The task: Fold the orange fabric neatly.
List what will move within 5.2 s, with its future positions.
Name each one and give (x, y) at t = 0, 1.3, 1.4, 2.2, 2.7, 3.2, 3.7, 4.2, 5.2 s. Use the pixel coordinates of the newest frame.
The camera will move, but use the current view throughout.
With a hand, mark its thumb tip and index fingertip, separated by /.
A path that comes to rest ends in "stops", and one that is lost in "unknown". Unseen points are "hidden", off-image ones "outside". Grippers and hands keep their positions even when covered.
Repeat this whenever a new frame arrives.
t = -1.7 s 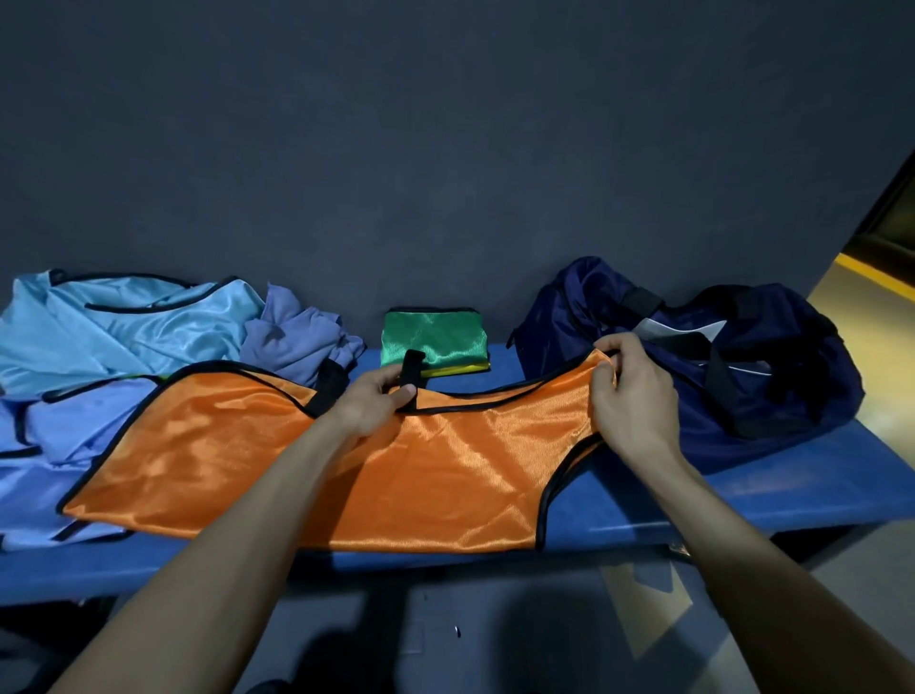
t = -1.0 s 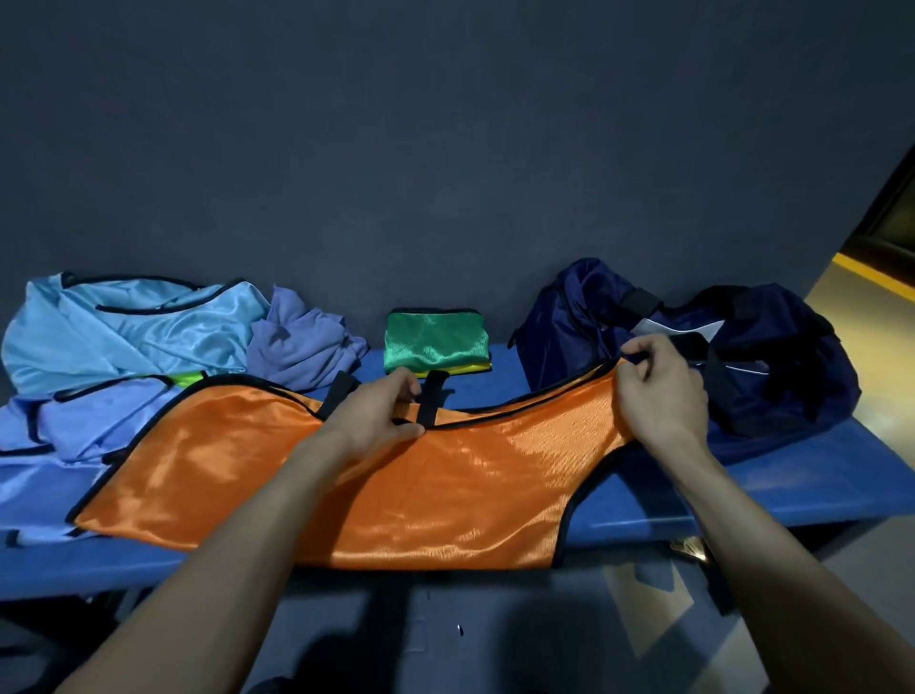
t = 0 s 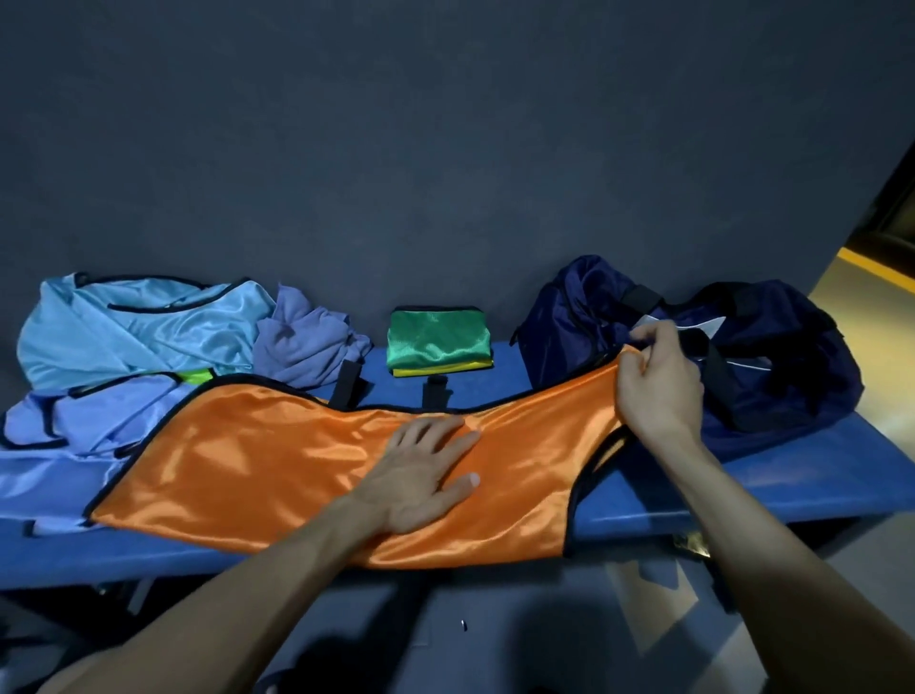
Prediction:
orange satin bib with black trim: (379, 475) (389, 489) (391, 484) (433, 495) (352, 502) (370, 499) (376, 493) (372, 490) (368, 489)
left hand: (476, 473)/(479, 427) (459, 461)/(472, 438) (447, 469)/(461, 430) (443, 459)/(451, 437) (280, 433)/(302, 430) (297, 430)/(280, 410) (272, 412)/(272, 406) (257, 409)/(270, 397) (253, 409)/(263, 397)
right hand: (640, 352)/(634, 338) (637, 351)/(633, 334) (645, 352)/(641, 336) (578, 302)/(573, 279) (316, 368)/(303, 347) (369, 420)/(361, 399) (459, 419)/(452, 417) (453, 393)/(440, 392) (447, 370)/(455, 376)

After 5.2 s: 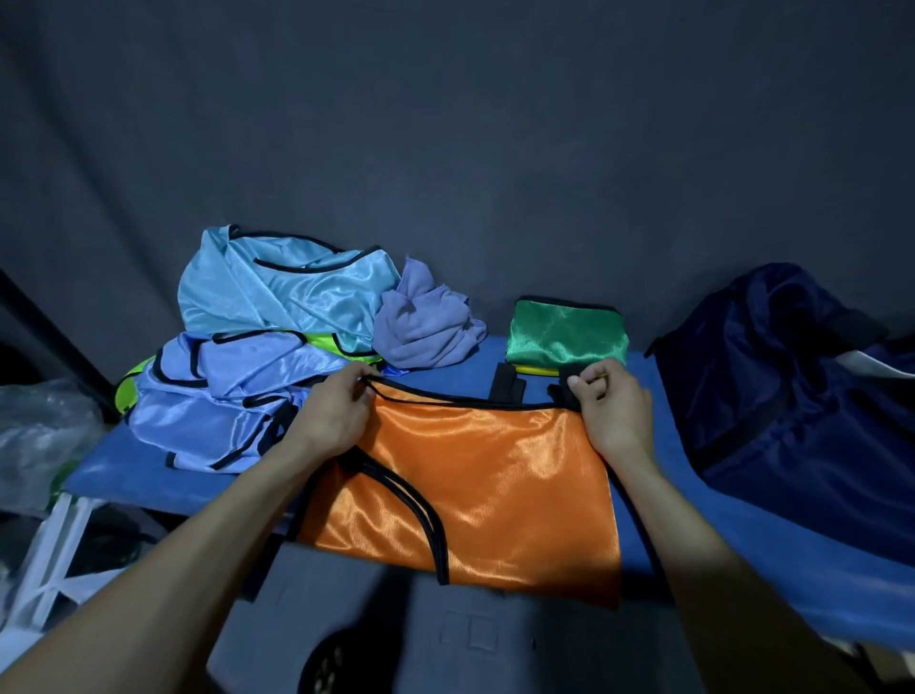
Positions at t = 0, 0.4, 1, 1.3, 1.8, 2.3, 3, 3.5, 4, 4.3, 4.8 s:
orange satin bib with black trim: (472, 491) (472, 493) (462, 484) (459, 484) (462, 490) (458, 485) (509, 487) (508, 490) (539, 483) (514, 483) (457, 482)
left hand: (369, 383)/(379, 372) (366, 381)/(373, 371) (356, 383)/(363, 368) (354, 382)/(363, 369) (358, 379)/(364, 377) (369, 368)/(356, 364) (493, 480)/(484, 420) (514, 474)/(503, 409) (582, 497)/(557, 420) (472, 444)/(478, 435) (417, 416)/(419, 431)
right hand: (575, 376)/(584, 384) (584, 423)/(584, 419) (584, 408)/(579, 404) (588, 418)/(582, 402) (595, 395)/(574, 407) (561, 374)/(582, 403) (605, 398)/(625, 394) (592, 416)/(605, 450) (609, 448)/(609, 429) (567, 432)/(561, 387) (402, 499)/(408, 443)

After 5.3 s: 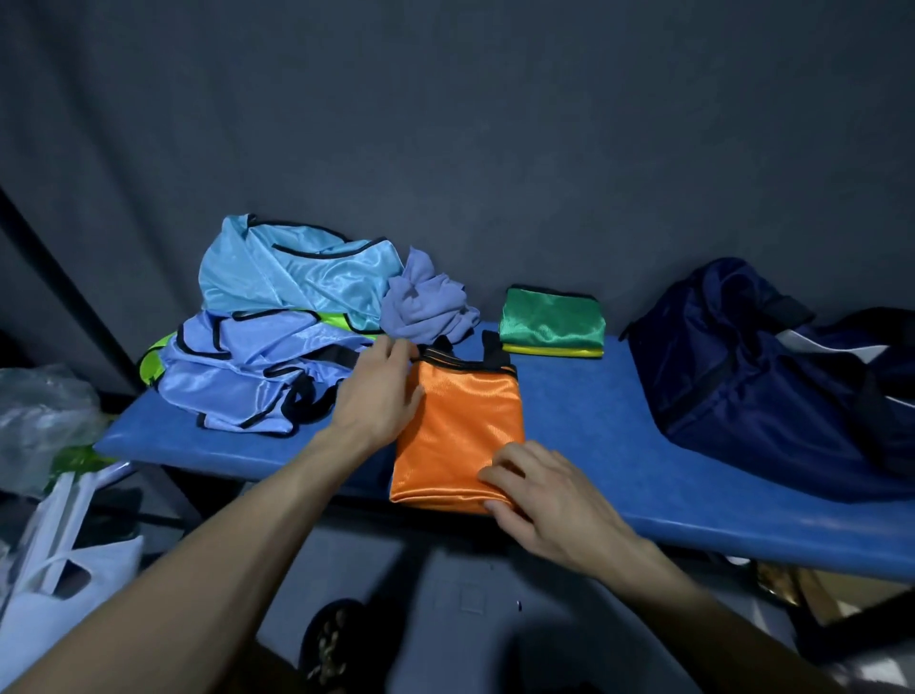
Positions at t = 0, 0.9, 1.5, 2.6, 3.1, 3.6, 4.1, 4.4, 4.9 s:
orange satin bib with black trim: (457, 434) (472, 424) (508, 413) (481, 408) (485, 407) (482, 406) stops
left hand: (426, 383)/(419, 355) (428, 489)/(451, 450) (487, 332)/(473, 345) (450, 351)/(442, 358) (459, 424)/(473, 419) (457, 435)/(457, 439) (449, 432)/(452, 431) (434, 439)/(446, 441) (489, 453)/(518, 442)
right hand: (489, 501)/(484, 477) (523, 465)/(500, 456) (553, 372)/(526, 389) (554, 465)/(554, 457) (521, 449)/(520, 444) (513, 457)/(509, 442) (512, 461)/(499, 436) (510, 478)/(494, 427) (532, 523)/(525, 487)

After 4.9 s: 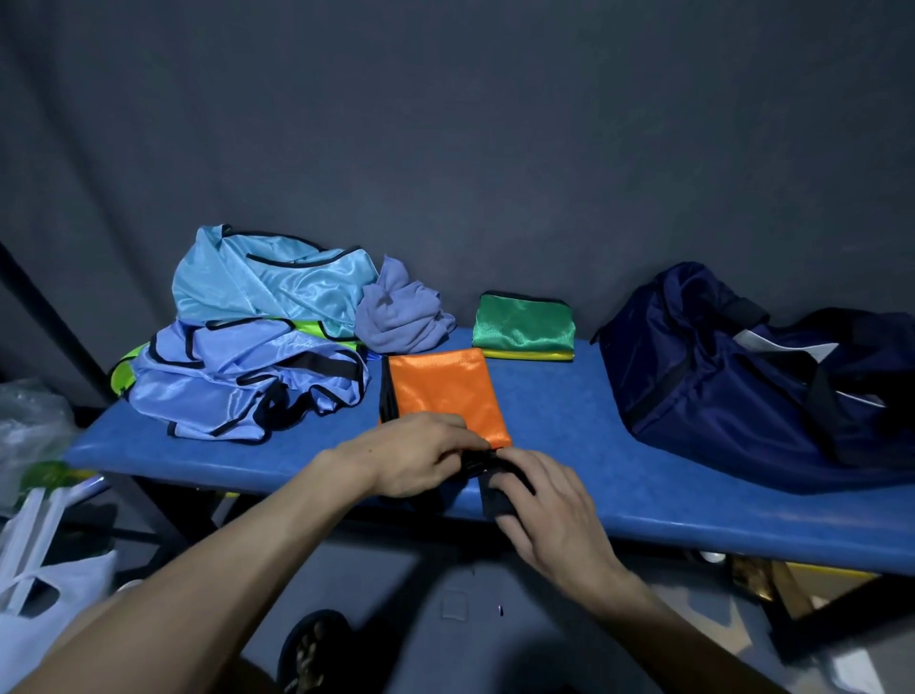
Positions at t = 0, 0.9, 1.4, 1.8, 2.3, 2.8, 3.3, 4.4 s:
left hand: (457, 454)/(486, 444) (459, 461)/(472, 461) (409, 527)/(392, 487) (436, 548)/(410, 499) (404, 501)/(420, 478) (411, 425)/(424, 414) (421, 431)/(407, 439) (407, 440)/(411, 445)
right hand: (501, 522)/(493, 487) (472, 445)/(487, 424) (454, 455)/(459, 446) (456, 503)/(448, 439) (440, 502)/(418, 437) (450, 501)/(443, 432) (488, 473)/(462, 412) (483, 441)/(470, 421)

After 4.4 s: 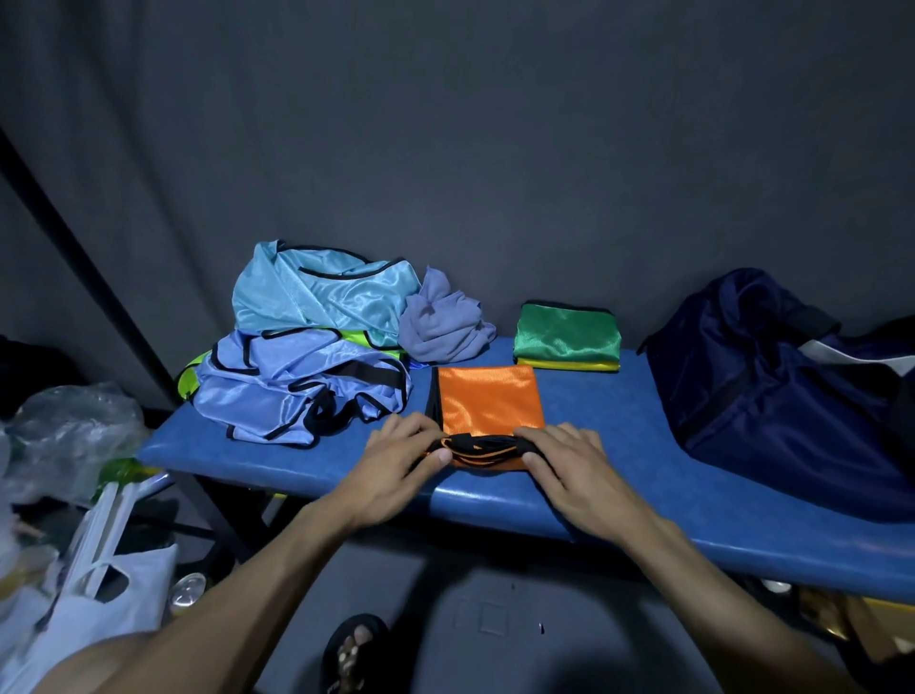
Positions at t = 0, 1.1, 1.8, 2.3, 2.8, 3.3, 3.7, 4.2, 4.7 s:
left hand: (450, 449)/(454, 454) (460, 381)/(441, 400) (466, 377)/(456, 390) (435, 366)/(445, 377) (447, 416)/(437, 443) (461, 379)/(447, 401) (463, 391)/(455, 400) (441, 382)/(444, 381) (485, 395)/(490, 385)
right hand: (527, 453)/(513, 432) (526, 389)/(523, 404) (531, 385)/(531, 403) (466, 386)/(473, 394) (471, 377)/(482, 391) (470, 382)/(477, 386) (488, 380)/(487, 383) (522, 383)/(540, 403) (525, 362)/(555, 400)

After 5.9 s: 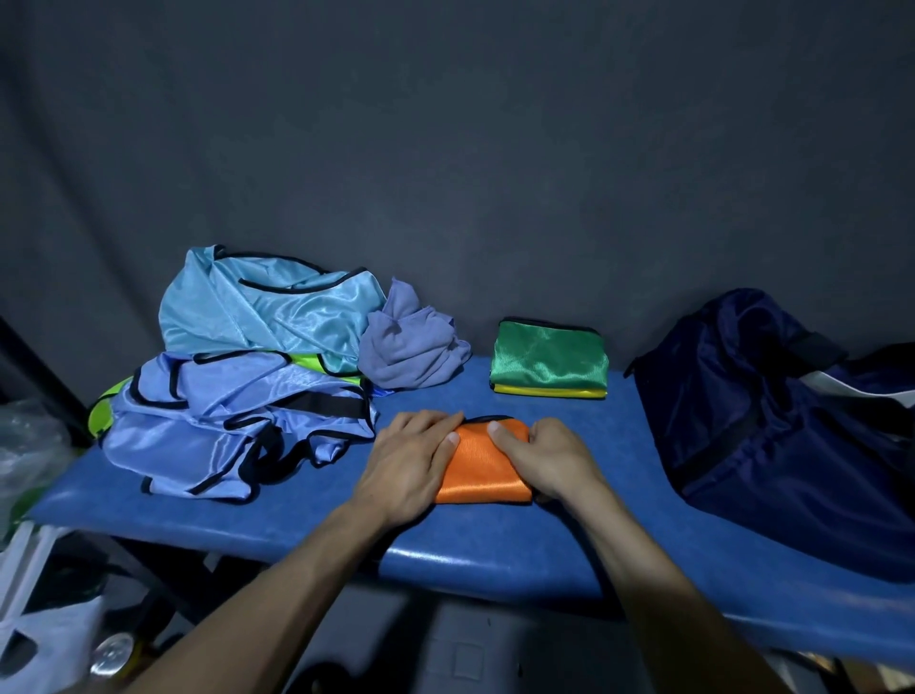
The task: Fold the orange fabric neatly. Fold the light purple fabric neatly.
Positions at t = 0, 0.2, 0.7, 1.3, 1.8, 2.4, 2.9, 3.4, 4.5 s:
orange satin bib with black trim: (476, 461) (478, 456) (484, 445) (565, 321) (569, 332) (556, 341) (559, 336) (561, 330) (547, 349)
left hand: (454, 433)/(459, 409) (453, 433)/(459, 405) (444, 414)/(455, 418) (530, 296)/(538, 306) (536, 318)/(518, 306) (545, 349)/(543, 330) (541, 349)/(539, 324) (539, 349)/(538, 328) (215, 400)/(215, 411)
right hand: (488, 417)/(524, 455) (490, 404)/(513, 435) (497, 404)/(517, 407) (601, 308)/(616, 299) (585, 341)/(573, 321) (560, 344)/(570, 330) (562, 343)/(572, 325) (564, 334)/(568, 318) (440, 423)/(441, 394)

